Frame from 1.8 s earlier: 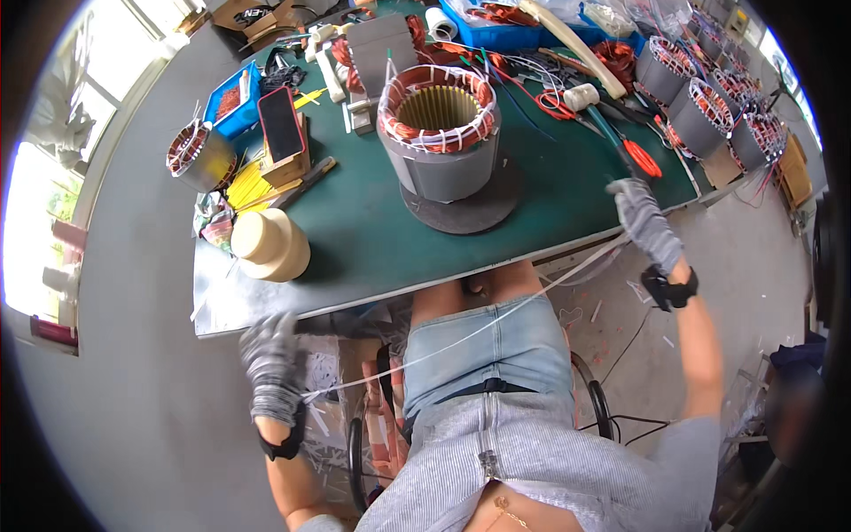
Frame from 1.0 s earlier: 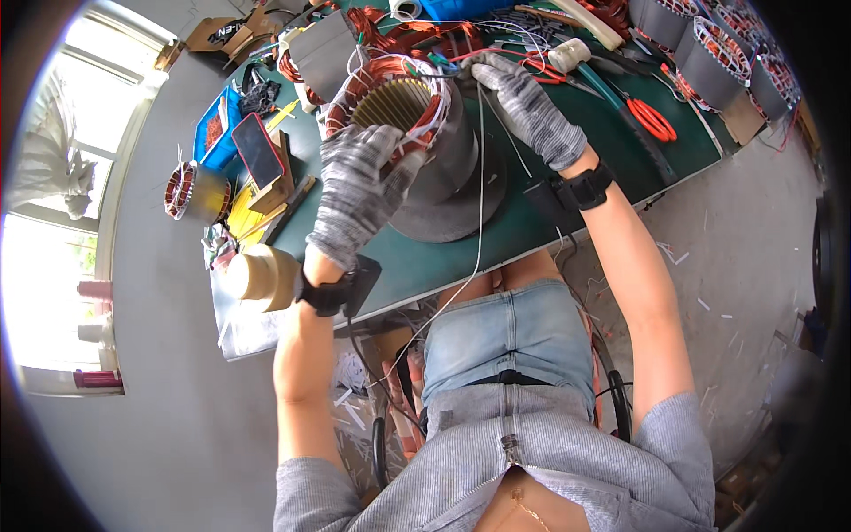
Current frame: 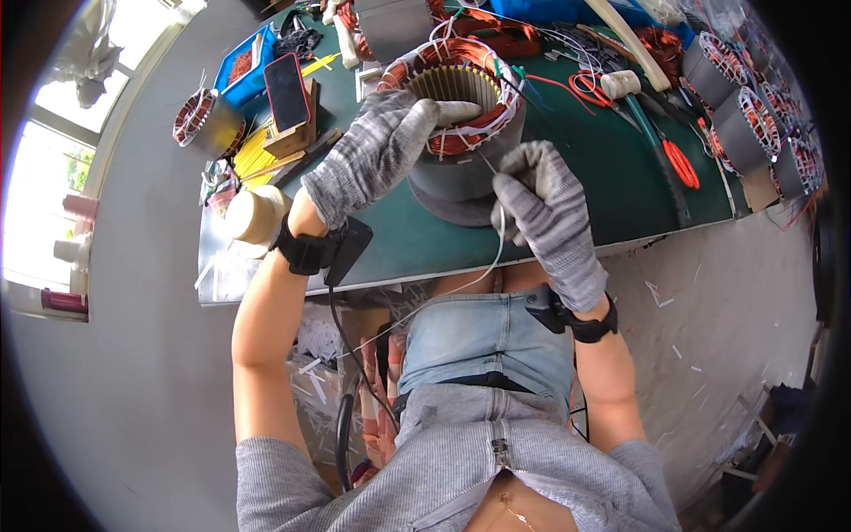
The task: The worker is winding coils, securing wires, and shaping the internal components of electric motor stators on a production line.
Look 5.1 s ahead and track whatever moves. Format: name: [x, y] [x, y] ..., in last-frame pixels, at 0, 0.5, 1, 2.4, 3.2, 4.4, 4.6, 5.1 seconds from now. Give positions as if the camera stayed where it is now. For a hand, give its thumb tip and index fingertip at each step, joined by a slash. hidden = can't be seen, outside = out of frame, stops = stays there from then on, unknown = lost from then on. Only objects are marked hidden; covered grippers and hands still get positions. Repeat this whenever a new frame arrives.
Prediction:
white lacing cord: [492, 266] [473, 243] [506, 215] [539, 167] [503, 164] [564, 260] [584, 262] [651, 253]
thin metal lacing needle: [485, 160] [462, 121] hidden hidden hidden hidden hidden hidden
left hand: [436, 121]/[465, 109] [452, 125]/[461, 109] [493, 149]/[490, 64] [476, 181]/[498, 161] [509, 209]/[520, 152] [488, 235]/[493, 214] [455, 242]/[458, 200] [467, 140]/[469, 88]
right hand: [496, 181]/[504, 175] [551, 105]/[539, 72] [533, 159]/[521, 108] [561, 179]/[537, 186] [516, 205]/[525, 172] [652, 242]/[674, 229] [661, 237]/[681, 216] [561, 138]/[555, 131]

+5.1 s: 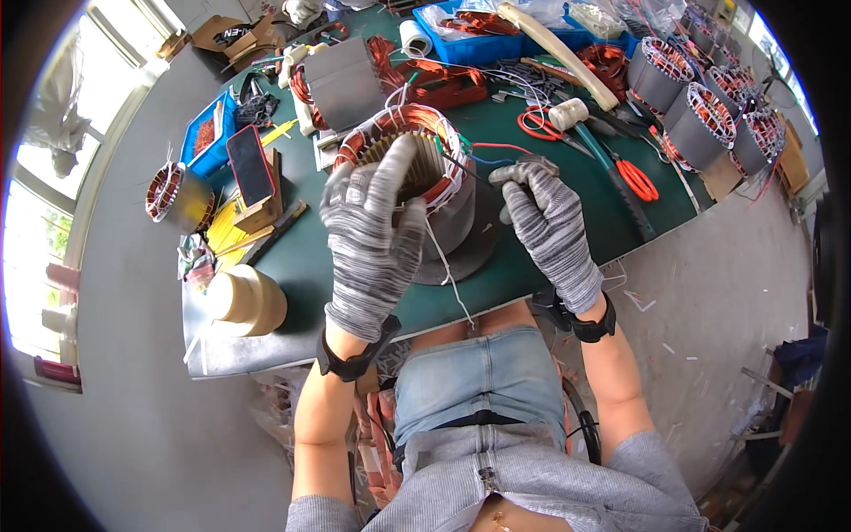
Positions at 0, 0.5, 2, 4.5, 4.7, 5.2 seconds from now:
left hand: [421, 209]/[416, 160] [436, 166]/[425, 148] [438, 185]/[443, 157] [459, 221]/[464, 198] [488, 229]/[465, 192] [456, 221]/[449, 176]
right hand: [512, 190]/[505, 184] [530, 185]/[537, 173] [494, 179]/[494, 151] [532, 102]/[535, 94] [536, 93]/[537, 98] [548, 80]/[549, 81]

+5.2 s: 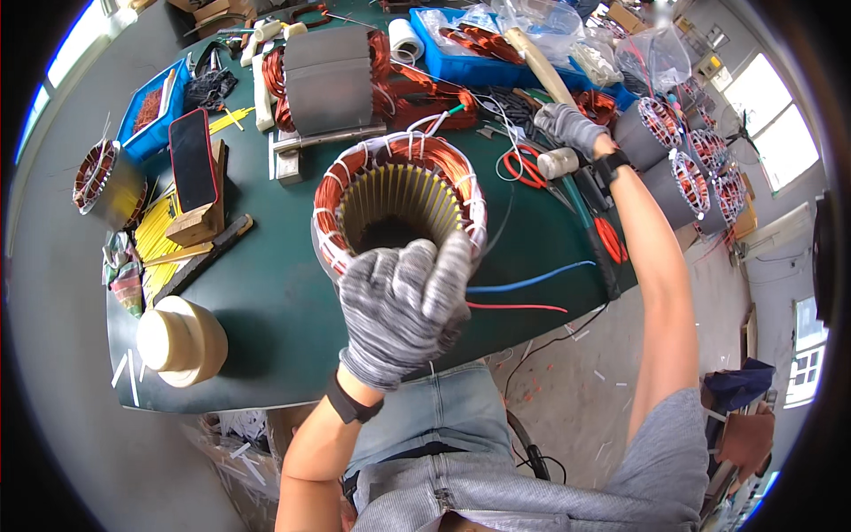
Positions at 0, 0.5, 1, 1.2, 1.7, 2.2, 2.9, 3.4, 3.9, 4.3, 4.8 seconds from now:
short black insulating sleeve: hidden hidden hidden [428, 373] [374, 270] [392, 275] [423, 259] [421, 260] [430, 262] stops
left hand: [451, 285]/[459, 239] [459, 380]/[452, 342] [436, 381]/[433, 358] [406, 379]/[398, 356] [353, 285]/[345, 266] [358, 283]/[353, 262] [391, 269]/[389, 269] [398, 278]/[398, 256] [428, 374]/[427, 361] [433, 340]/[458, 326] [354, 311]/[348, 299]
right hand: [537, 119]/[536, 120] [499, 366]/[468, 321] [450, 387]/[418, 351] [480, 342]/[466, 305] [464, 289]/[452, 266] [439, 263]/[428, 234] [453, 265]/[439, 238] [527, 311]/[492, 305] [460, 374]/[433, 332] [466, 285]/[471, 256] [466, 269]/[469, 244]

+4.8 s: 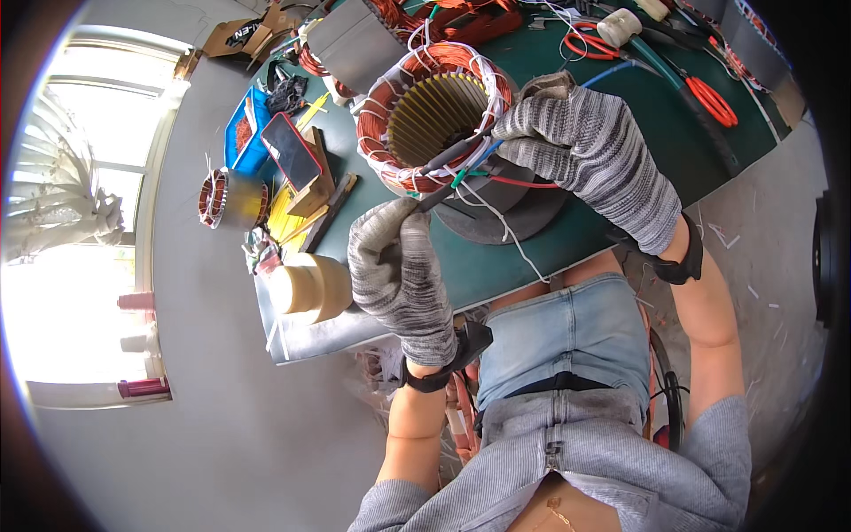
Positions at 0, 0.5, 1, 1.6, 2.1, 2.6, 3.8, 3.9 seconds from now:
short black insulating sleeve: [433, 199] [431, 199] [447, 188] [466, 169] stops
short black insulating sleeve: hidden hidden hidden hidden hidden [511, 272] [474, 187] [473, 185]
left hand: [413, 220]/[400, 209] [404, 224]/[394, 210] [426, 218]/[409, 205] [441, 209]/[428, 197] [508, 266]/[510, 243] [515, 286]/[520, 259] [460, 208]/[444, 194] [462, 208]/[444, 195]
right hand: [512, 154]/[506, 127] [510, 154]/[503, 126] [511, 152]/[507, 120] [601, 133]/[581, 131] [519, 256]/[484, 212] [517, 282]/[515, 217] [512, 146]/[508, 113] [512, 148]/[509, 117]

